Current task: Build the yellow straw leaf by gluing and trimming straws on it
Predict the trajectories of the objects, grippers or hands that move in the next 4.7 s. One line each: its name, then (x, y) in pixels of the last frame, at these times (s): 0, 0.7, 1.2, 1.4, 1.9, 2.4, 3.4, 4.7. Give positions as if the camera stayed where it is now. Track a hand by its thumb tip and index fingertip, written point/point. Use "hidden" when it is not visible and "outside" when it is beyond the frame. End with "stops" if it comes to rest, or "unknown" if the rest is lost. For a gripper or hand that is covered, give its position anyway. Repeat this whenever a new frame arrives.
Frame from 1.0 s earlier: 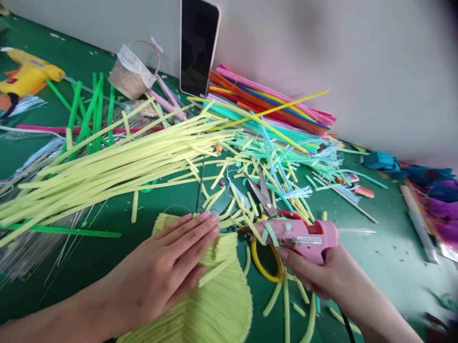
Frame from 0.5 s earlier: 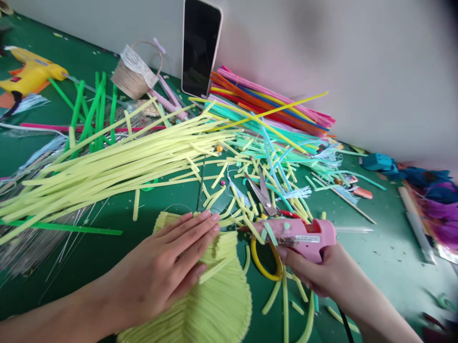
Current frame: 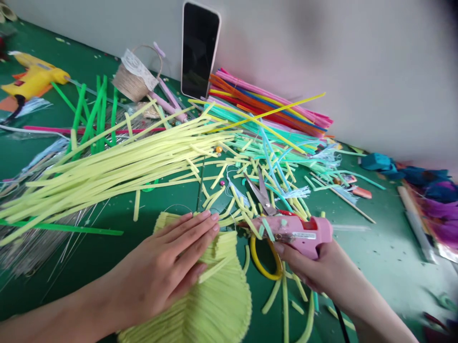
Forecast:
pink hot glue gun: (304, 235) (306, 236) (308, 238) (308, 236) (352, 269) (383, 327) stops
yellow straw leaf: (200, 293) (201, 292) (201, 293) (200, 294) (188, 301) (183, 303) (157, 313) (174, 332)
left hand: (201, 260)/(224, 231) (201, 260)/(224, 230) (201, 261)/(224, 231) (200, 262)/(224, 232) (196, 261)/(219, 232) (181, 223)/(186, 206) (185, 240)/(178, 243) (186, 279)/(204, 253)
right hand: (275, 242)/(276, 241) (275, 242)/(275, 239) (274, 244)/(273, 237) (274, 241)/(272, 234) (341, 279)/(356, 267) (241, 278)/(243, 257) (223, 293)/(229, 276) (254, 267)/(256, 278)

